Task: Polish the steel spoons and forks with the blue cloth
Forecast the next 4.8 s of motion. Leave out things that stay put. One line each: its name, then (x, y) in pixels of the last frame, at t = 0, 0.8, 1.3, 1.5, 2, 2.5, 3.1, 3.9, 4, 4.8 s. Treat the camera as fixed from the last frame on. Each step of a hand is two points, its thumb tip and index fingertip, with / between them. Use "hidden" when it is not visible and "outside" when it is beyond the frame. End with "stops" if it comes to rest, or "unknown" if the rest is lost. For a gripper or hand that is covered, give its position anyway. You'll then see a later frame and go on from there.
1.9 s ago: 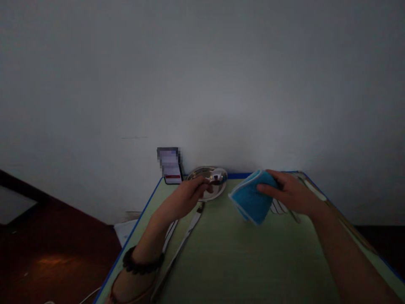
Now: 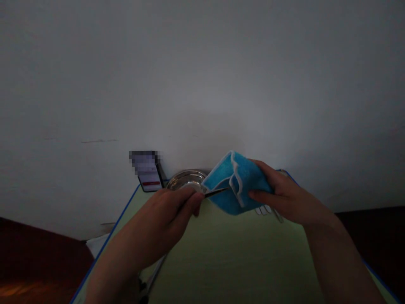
steel soup spoon: (212, 193) (202, 198) (202, 185) (196, 173) (199, 165) (196, 156) (201, 150) (207, 181) (213, 186) (219, 185)
blue cloth: (238, 183) (237, 202) (262, 173) (255, 180) (233, 195) (225, 203) (235, 195) (265, 169) (261, 170) (240, 173)
left hand: (203, 199)/(198, 217) (199, 196)/(188, 219) (194, 187)/(181, 207) (199, 185)/(188, 203) (214, 181)/(210, 185) (210, 181)/(209, 173) (215, 186)/(214, 171) (204, 184)/(199, 203) (208, 189)/(202, 206) (216, 191)/(209, 207)
right hand: (249, 191)/(238, 166) (257, 233)/(235, 176) (262, 173)/(252, 165) (260, 170)/(252, 170) (237, 195)/(232, 194) (235, 199)/(236, 169) (237, 180)/(249, 169) (270, 157)/(269, 153) unknown

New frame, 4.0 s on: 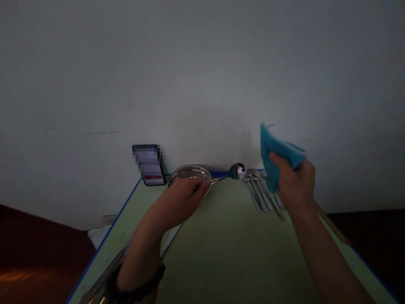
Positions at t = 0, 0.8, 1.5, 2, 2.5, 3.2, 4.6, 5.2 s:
steel soup spoon: (216, 181) (223, 180) (223, 178) (234, 175) (227, 190) (233, 183) (225, 198) (227, 199)
blue cloth: (265, 166) (243, 169) (239, 167) (238, 155) (244, 163) (252, 172) (253, 188) (247, 207)
left hand: (211, 184)/(205, 200) (220, 185)/(212, 202) (220, 184)/(215, 197) (232, 195)/(228, 204) (221, 204)/(211, 217) (234, 190)/(228, 200) (223, 201)/(224, 215) (223, 200)/(218, 217)

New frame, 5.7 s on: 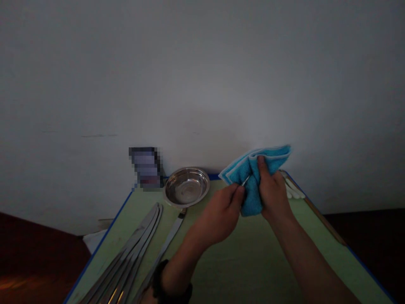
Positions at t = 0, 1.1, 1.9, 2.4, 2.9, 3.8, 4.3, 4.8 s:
steel soup spoon: (245, 182) (226, 189) (224, 188) (222, 186) (211, 196) (215, 204) (215, 196) (213, 200)
blue cloth: (252, 175) (242, 186) (239, 184) (243, 178) (241, 194) (238, 209) (242, 196) (240, 192)
left hand: (244, 187)/(242, 207) (223, 195)/(219, 213) (221, 197)/(217, 213) (218, 192)/(213, 212) (206, 198)/(199, 220) (209, 204)/(201, 225) (210, 202)/(207, 219) (208, 205)/(204, 224)
right hand: (257, 159)/(251, 168) (240, 171)/(243, 171) (239, 178)/(241, 166) (248, 165)/(243, 174) (249, 199)/(229, 178) (239, 207)/(222, 184) (248, 198)/(242, 163) (249, 190)/(240, 193)

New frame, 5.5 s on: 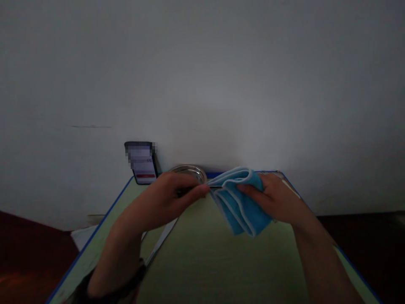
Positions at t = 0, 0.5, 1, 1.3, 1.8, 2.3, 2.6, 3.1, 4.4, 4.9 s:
steel soup spoon: (214, 187) (221, 177) (210, 197) (211, 197) (212, 197) (212, 196) (232, 182) (239, 196) (226, 205) (222, 211)
blue cloth: (242, 199) (241, 175) (240, 220) (242, 215) (235, 228) (252, 199) (258, 162) (256, 165) (226, 185) (226, 185)
left hand: (209, 192)/(197, 205) (215, 170)/(209, 193) (203, 165)/(202, 194) (209, 170)/(200, 198) (226, 185)/(211, 205) (212, 189)/(195, 205) (232, 191)/(217, 205) (242, 208)/(230, 218) (224, 209)/(222, 219) (223, 217)/(224, 231)
right hand: (240, 186)/(246, 197) (248, 163)/(244, 175) (237, 210)/(235, 210) (242, 206)/(239, 205) (224, 218)/(228, 220) (247, 193)/(245, 193) (260, 159)/(257, 157) (257, 158)/(251, 161) (229, 179)/(223, 179) (224, 182)/(222, 178)

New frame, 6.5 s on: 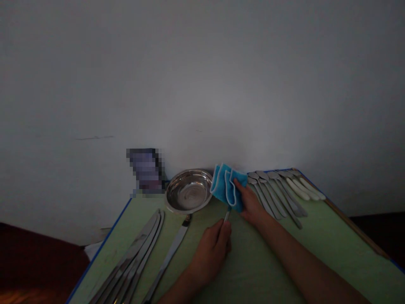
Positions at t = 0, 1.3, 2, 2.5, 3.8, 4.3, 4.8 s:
left hand: (232, 222)/(231, 242) (223, 215)/(229, 228) (223, 217)/(224, 208) (228, 221)/(230, 220) (227, 220)/(232, 225) (229, 224)/(233, 229) (225, 218)/(230, 228)
right hand: (232, 179)/(229, 178) (231, 184)/(232, 180) (232, 181)/(232, 177) (235, 179)/(228, 180) (229, 184)/(227, 183) (231, 181)/(227, 182) (229, 184)/(226, 187)

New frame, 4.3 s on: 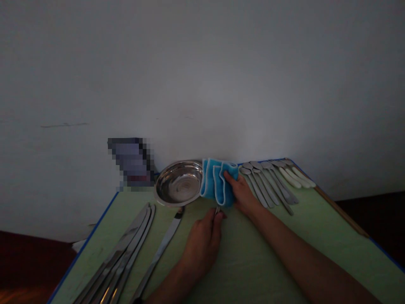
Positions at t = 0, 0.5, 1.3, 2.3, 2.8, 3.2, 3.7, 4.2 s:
steel soup spoon: (217, 211) (215, 206) (217, 179) (239, 204) (230, 213) (238, 204) (208, 204) (208, 222)
blue cloth: (218, 181) (216, 181) (212, 183) (276, 212) (263, 224) (274, 213) (247, 228) (248, 188)
left hand: (222, 214)/(226, 219) (218, 209)/(223, 218) (215, 210)/(218, 223) (206, 206)/(216, 217) (210, 211)/(219, 222) (205, 204)/(214, 214) (206, 203)/(214, 205) (205, 205)/(211, 222)
right hand: (224, 172)/(221, 173) (222, 174)/(219, 178) (218, 169)/(216, 178) (263, 203)/(262, 203) (245, 214)/(258, 219) (257, 201)/(265, 200) (233, 217)/(244, 220) (251, 184)/(247, 188)

